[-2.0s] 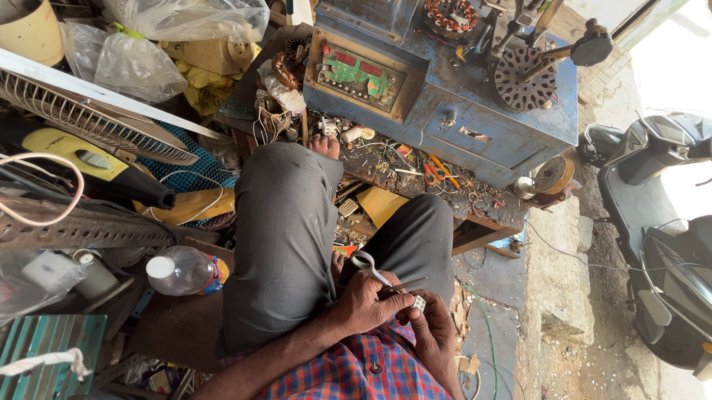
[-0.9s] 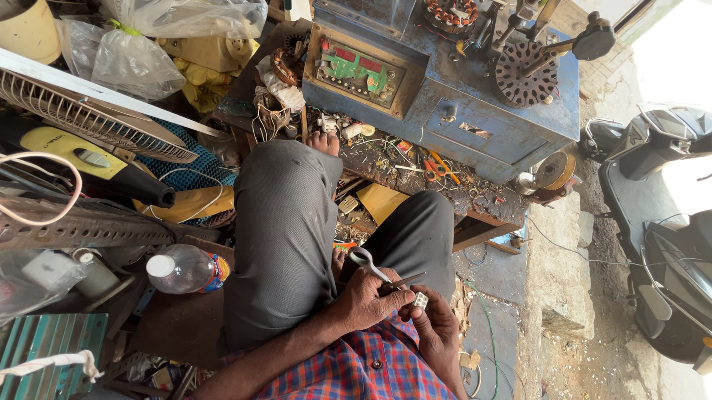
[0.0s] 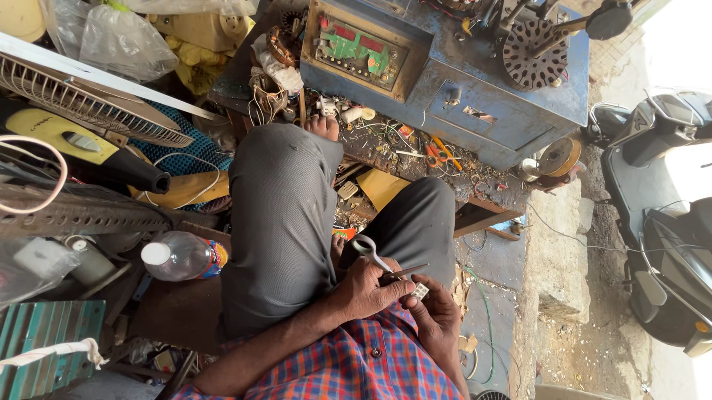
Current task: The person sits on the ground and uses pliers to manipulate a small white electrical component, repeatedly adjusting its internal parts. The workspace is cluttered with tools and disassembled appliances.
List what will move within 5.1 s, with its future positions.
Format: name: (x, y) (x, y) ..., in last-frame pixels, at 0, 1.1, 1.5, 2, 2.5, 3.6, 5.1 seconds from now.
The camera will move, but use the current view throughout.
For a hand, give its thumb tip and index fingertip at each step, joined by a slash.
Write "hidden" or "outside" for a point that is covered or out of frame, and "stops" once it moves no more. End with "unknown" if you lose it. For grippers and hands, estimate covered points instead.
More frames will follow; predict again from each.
right hand: (409, 299)/(413, 276) (406, 302)/(409, 287) (404, 301)/(411, 287) (428, 296)/(417, 281) (405, 296)/(409, 277) (399, 288)/(411, 288) (430, 283)/(413, 312)

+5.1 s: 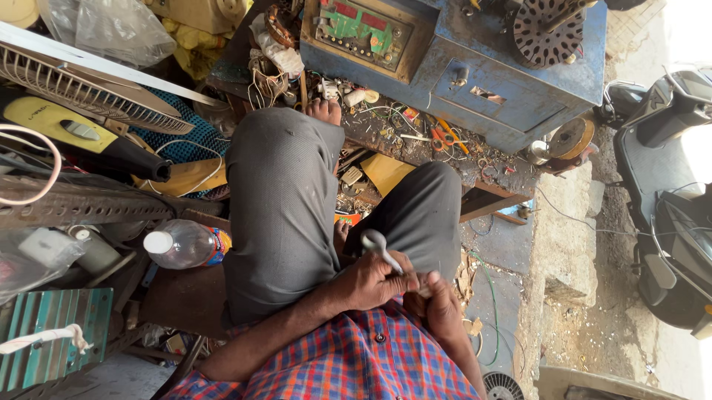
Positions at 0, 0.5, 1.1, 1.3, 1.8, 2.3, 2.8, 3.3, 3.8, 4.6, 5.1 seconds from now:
scissors with pale lilac handles: (395, 264) (396, 267) (386, 251) (389, 254) (389, 251) (375, 239) (383, 246) (390, 255) (394, 258) (368, 227) (375, 234)
small white connector block: (424, 288) (423, 287) (422, 268) (422, 273) (422, 269) (441, 266) (429, 273) (420, 280) (423, 274) (451, 258) (429, 255)
left hand: (418, 288)/(412, 286) (418, 286)/(410, 283) (412, 265)/(410, 270) (413, 270)/(409, 273) (415, 267)/(411, 271) (405, 249)/(402, 255) (408, 256)/(404, 260) (414, 270)/(408, 272) (415, 270)/(413, 272) (392, 237)/(395, 245) (402, 243)/(402, 249)
right hand: (438, 275)/(421, 304) (437, 277)/(412, 291) (428, 284)/(425, 254) (415, 284)/(420, 260) (418, 281)/(418, 258) (440, 270)/(435, 258) (432, 276)/(419, 267) (418, 282)/(405, 273) (425, 276)/(415, 271) (460, 257)/(448, 255) (442, 259)/(422, 245)

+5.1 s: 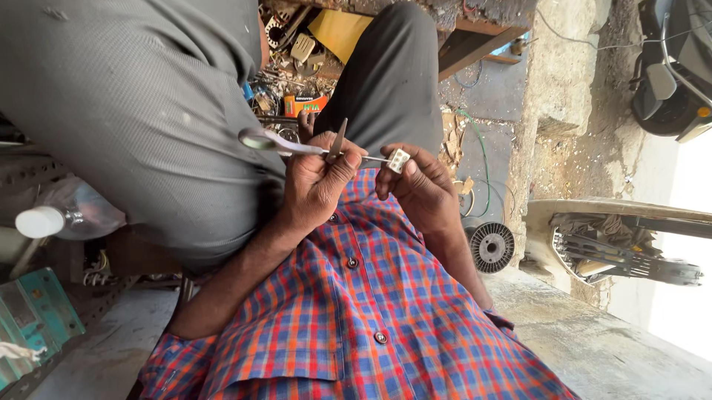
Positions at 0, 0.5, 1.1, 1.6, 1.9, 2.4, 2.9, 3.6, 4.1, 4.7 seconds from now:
scissors with pale lilac handles: (320, 151) (324, 149) (331, 154) (318, 145) (325, 148) (328, 164) (330, 156) (349, 182) (340, 174) (349, 169)
small white connector block: (397, 160) (401, 162) (387, 167) (402, 159) (393, 164) (394, 157) (394, 165) (392, 164) (391, 165) (386, 173)
left hand: (356, 155)/(360, 161) (357, 153)/(361, 162) (365, 163)/(368, 169) (350, 149)/(358, 155) (359, 153)/(364, 159) (367, 161)/(368, 158) (367, 159)/(367, 160) (380, 173)/(375, 163) stops
right hand: (413, 161)/(387, 148) (415, 166)/(392, 151) (401, 171)/(381, 152) (392, 177)/(396, 144) (387, 179)/(389, 145) (386, 172)/(394, 142) (375, 175)/(394, 149) (376, 169)/(395, 148) (373, 177)/(388, 150) (369, 184)/(383, 157)

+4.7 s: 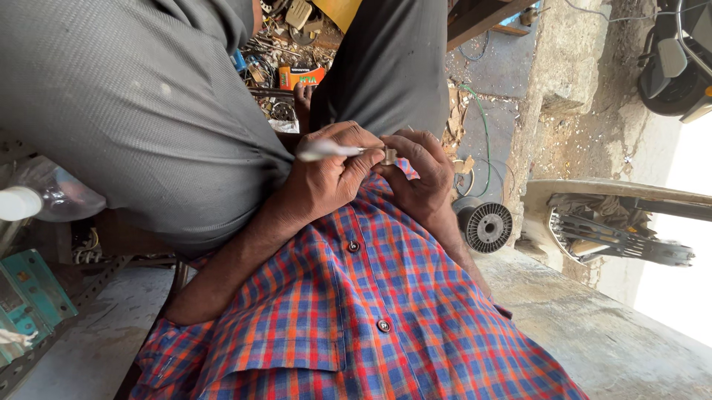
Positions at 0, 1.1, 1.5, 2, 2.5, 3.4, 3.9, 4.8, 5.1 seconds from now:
scissors with pale lilac handles: (350, 151) (360, 163) (356, 166) (352, 146) (354, 163) (343, 147) (342, 145) (356, 154) (358, 160)
small white connector block: (388, 156) (395, 166) (396, 164) (394, 163) (392, 171) (391, 156) stops
left hand: (382, 149)/(375, 146) (385, 176)/(385, 173) (384, 178)/(384, 172) (377, 159)/(379, 154) (383, 178)/(386, 168) (377, 153)/(372, 157) (374, 149)/(370, 155) (383, 162)/(377, 162) (393, 176)/(388, 171)
right hand: (371, 167)/(386, 138) (408, 154)/(388, 180) (410, 148)/(383, 175) (389, 161)/(392, 147) (402, 163)/(383, 166) (385, 166)/(376, 146) (383, 174)/(396, 136) (404, 163)/(390, 148) (403, 154)/(381, 162)

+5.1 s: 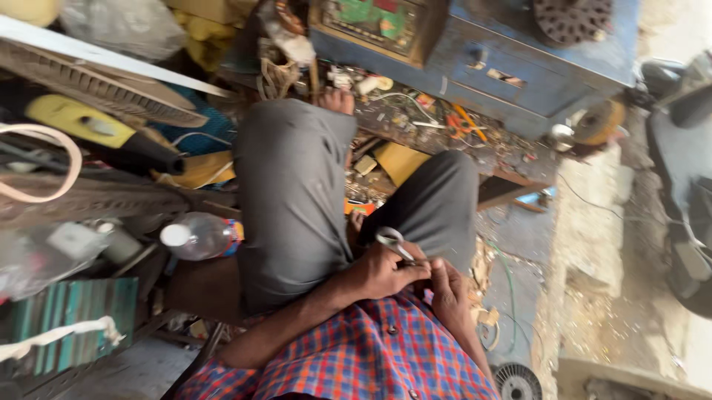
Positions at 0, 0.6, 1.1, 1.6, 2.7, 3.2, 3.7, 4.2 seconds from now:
scissors with pale lilac handles: (403, 253) (390, 249) (393, 241) (375, 236) (388, 248) (388, 244) (381, 226) (381, 228)
small white connector block: (429, 259) (421, 259) (427, 250) (441, 241) (435, 249) (435, 249) (444, 243) (438, 241)
left hand: (428, 271)/(424, 266) (417, 265)/(417, 262) (421, 251)/(416, 251) (402, 239)/(401, 233) (418, 250)/(418, 246) (415, 243)/(416, 239) (406, 234)/(408, 233) (406, 233)/(408, 230)
right hand: (434, 260)/(414, 264) (429, 264)/(410, 271) (432, 259)/(418, 249) (456, 251)/(436, 229) (447, 246)/(431, 236) (447, 245)/(433, 236) (453, 244)/(443, 230) (453, 244)/(441, 231)

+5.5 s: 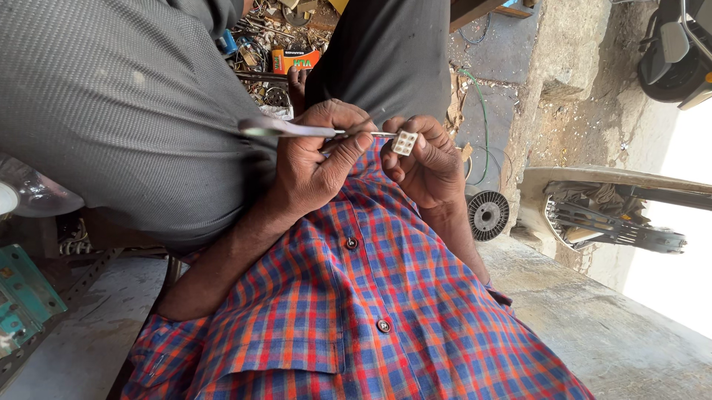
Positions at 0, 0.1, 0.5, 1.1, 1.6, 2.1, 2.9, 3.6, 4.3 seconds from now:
scissors with pale lilac handles: (328, 132) (331, 133) (330, 124) (312, 111) (333, 128) (329, 126) (349, 157) (342, 161) (324, 139)
small white connector block: (405, 142) (399, 144) (390, 142) (437, 122) (473, 146) (495, 159) (427, 150) (413, 159) (400, 153)
left hand: (366, 135)/(364, 131) (370, 137)/(368, 135) (369, 132)/(368, 130) (351, 115)/(355, 119) (359, 134)/(364, 128) (356, 128)/(362, 127) (381, 166)/(381, 160) (376, 169)/(375, 163) (356, 154)/(357, 149)
right hand: (423, 139)/(413, 128) (419, 142)/(407, 129) (390, 160)/(383, 126) (435, 129)/(422, 110) (369, 142)/(376, 129) (506, 142)/(509, 130) (435, 156)/(424, 138) (425, 165)/(407, 147) (408, 162)/(395, 136)

